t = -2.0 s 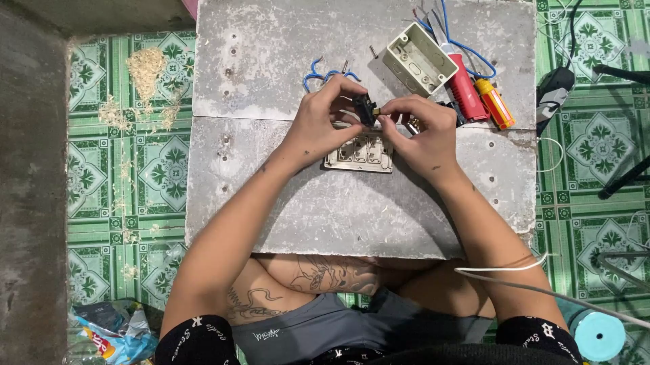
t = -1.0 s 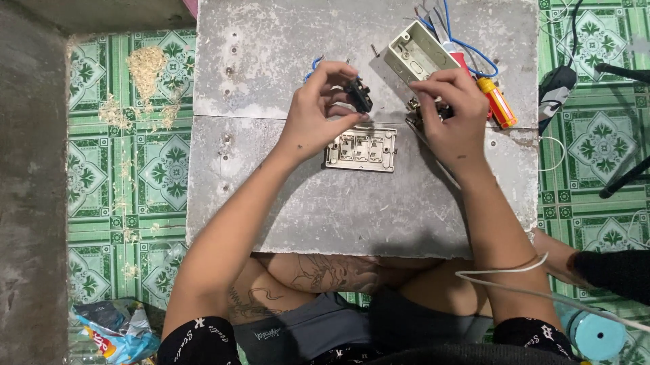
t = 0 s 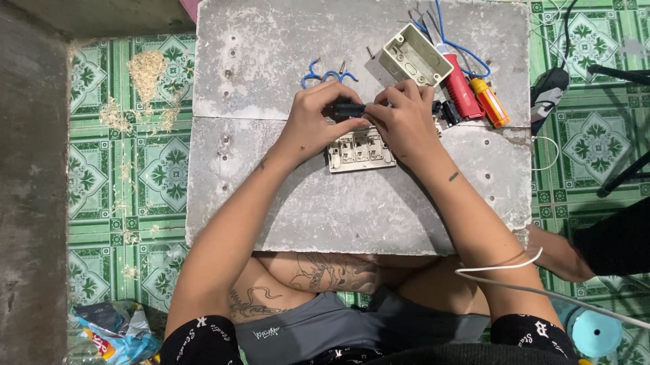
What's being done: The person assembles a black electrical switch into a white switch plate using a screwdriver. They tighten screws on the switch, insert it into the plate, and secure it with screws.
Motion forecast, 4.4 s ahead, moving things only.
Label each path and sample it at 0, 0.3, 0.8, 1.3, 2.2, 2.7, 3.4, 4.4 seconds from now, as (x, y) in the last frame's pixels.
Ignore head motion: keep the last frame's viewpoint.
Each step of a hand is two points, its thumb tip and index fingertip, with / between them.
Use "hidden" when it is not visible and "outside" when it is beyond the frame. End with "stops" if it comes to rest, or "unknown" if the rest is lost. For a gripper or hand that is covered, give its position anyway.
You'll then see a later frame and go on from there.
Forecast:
long thin metal tool: (437, 161) (437, 161) (437, 161) (437, 161) (437, 161) (437, 161) (430, 155) (494, 83)
right hand: (365, 111)/(366, 111) (375, 105)/(377, 104) (388, 102)/(385, 104) (376, 112)/(372, 117) (378, 114)/(376, 114) (413, 128)/(419, 124) (422, 118)/(429, 122) (472, 70)/(436, 92)

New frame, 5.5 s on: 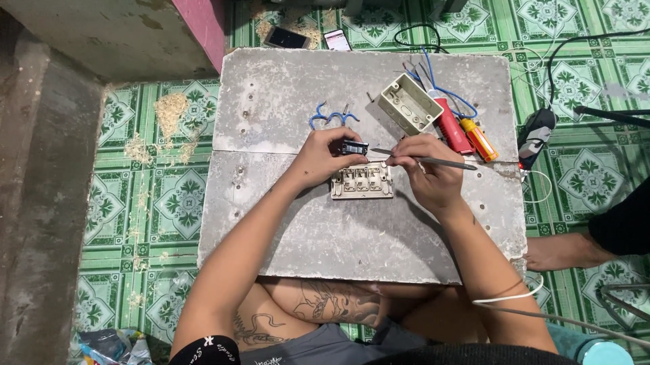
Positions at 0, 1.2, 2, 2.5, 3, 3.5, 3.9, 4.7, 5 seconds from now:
black switch housing: (353, 148) (355, 148) (351, 144) (347, 143) (345, 139) (327, 116) (331, 120) (341, 128) (336, 132)
long thin metal tool: (425, 159) (420, 161) (421, 159) (417, 159) (412, 160) (404, 145) (389, 150) hidden hidden
left hand: (364, 161)/(361, 144) (365, 164)/(362, 146) (345, 149)/(354, 136) (347, 151)/(349, 136) (348, 141)/(334, 160) (327, 112)/(327, 132) (327, 124)/(336, 130) (333, 138)/(351, 123) (327, 142)/(348, 129)
right hand: (394, 156)/(394, 156) (393, 157)/(391, 158) (400, 153)/(395, 157) (397, 153)/(392, 158) (393, 153)/(387, 160) (395, 142)/(391, 143) (395, 157)/(389, 145) (367, 161)/(363, 153) (359, 161)/(359, 154)

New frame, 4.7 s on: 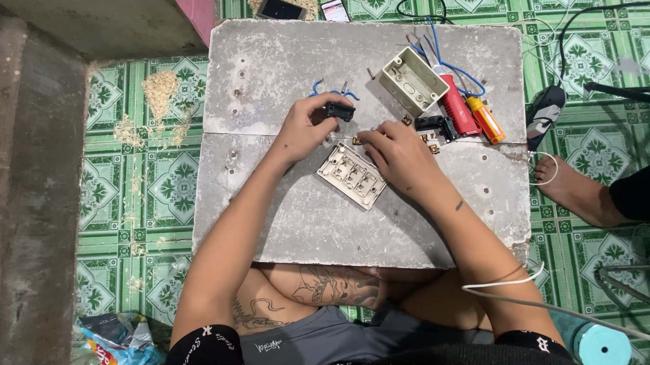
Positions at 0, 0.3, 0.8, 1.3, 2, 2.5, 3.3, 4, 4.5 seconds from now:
black switch housing: (339, 111) (334, 115) (350, 124) (354, 130) (354, 123) (353, 125) (348, 133) (355, 126) (363, 136)
small brass terminal: (356, 140) (362, 135) (371, 127) (364, 130) hidden hidden hidden hidden hidden
small brass contact clip: (434, 148) (434, 148) (434, 148) (434, 148) (434, 148) (434, 148) (434, 148) (388, 137) (390, 133)
left hand: (331, 122)/(350, 104) (324, 125)/(347, 111) (345, 135)/(362, 102) (349, 141)/(365, 113) (356, 132)/(361, 111) (356, 132)/(359, 113) (348, 120)/(354, 124) (348, 134)/(349, 124) (357, 146)/(362, 125)
right hand: (367, 146)/(362, 137) (359, 145)/(358, 138) (376, 124)/(371, 122) (368, 128)/(366, 130) (406, 123)/(401, 120) (419, 131)/(416, 124) (393, 140)/(389, 132) (394, 138)/(386, 135) (397, 135)/(388, 128)

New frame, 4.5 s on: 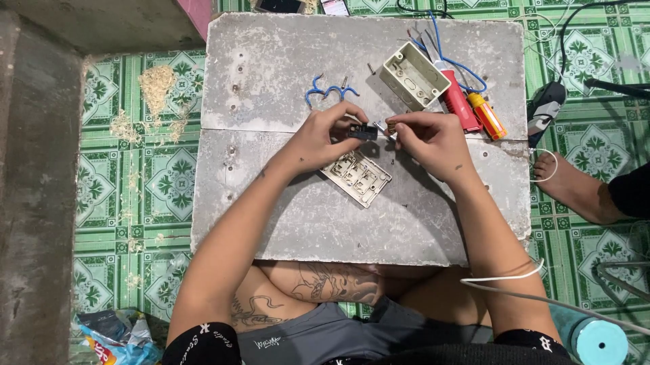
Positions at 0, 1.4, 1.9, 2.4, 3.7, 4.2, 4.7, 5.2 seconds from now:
long thin metal tool: (386, 134) (386, 134) (386, 134) (386, 134) (386, 134) (386, 134) (386, 134) (407, 142)
right hand: (398, 130)/(390, 123) (388, 125)/(386, 125) (399, 167)/(396, 165) (397, 141)/(397, 140) (380, 138)/(384, 142) (383, 132)/(383, 138) (402, 150)/(406, 144) (408, 145)/(410, 135)

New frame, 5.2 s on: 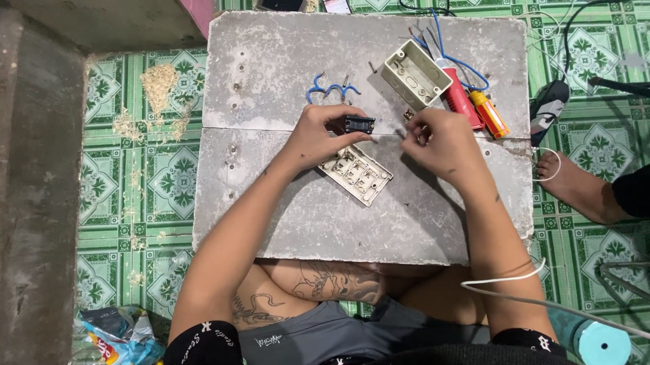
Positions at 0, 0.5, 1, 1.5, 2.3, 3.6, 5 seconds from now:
long thin metal tool: (408, 139) (442, 112) hidden hidden (420, 121) (423, 115) (412, 120)
right hand: (410, 142)/(411, 132) (448, 115)/(454, 104) (429, 126)/(448, 120) (424, 125)/(444, 121) (424, 125)/(443, 118) (431, 113)/(432, 101) (416, 123)/(431, 93)

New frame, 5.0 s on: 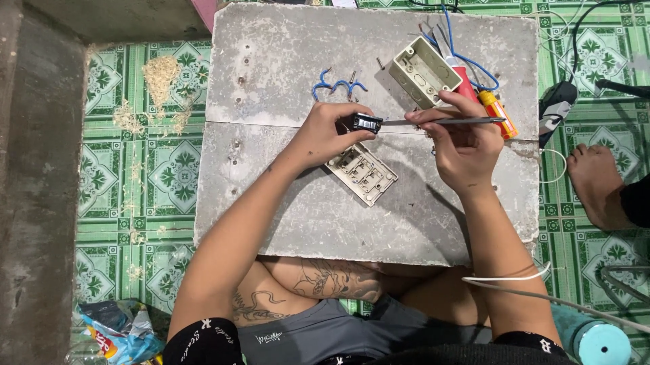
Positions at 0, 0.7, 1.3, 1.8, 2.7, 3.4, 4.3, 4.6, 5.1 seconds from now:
black switch housing: (367, 123) (366, 123) (366, 123) (366, 123) (366, 124) (360, 115) (314, 73) (317, 75) (334, 91)
long thin metal tool: (444, 122) (443, 120) (444, 119) (444, 116) (443, 115) (411, 116) hidden hidden hidden
left hand: (367, 134)/(372, 116) (368, 135)/(372, 117) (367, 135)/(374, 117) (367, 135)/(373, 116) (366, 137)/(372, 118) (364, 126)/(373, 103) (319, 75)/(321, 55) (318, 74)/(324, 57) (338, 91)/(337, 74)
right hand: (423, 122)/(440, 91) (424, 120)/(446, 86) (424, 119)/(449, 86) (433, 115)/(437, 90) (423, 110)/(433, 94) (397, 127)/(408, 113) (370, 118)/(367, 109) (348, 107)/(355, 103) (377, 110)/(377, 104)

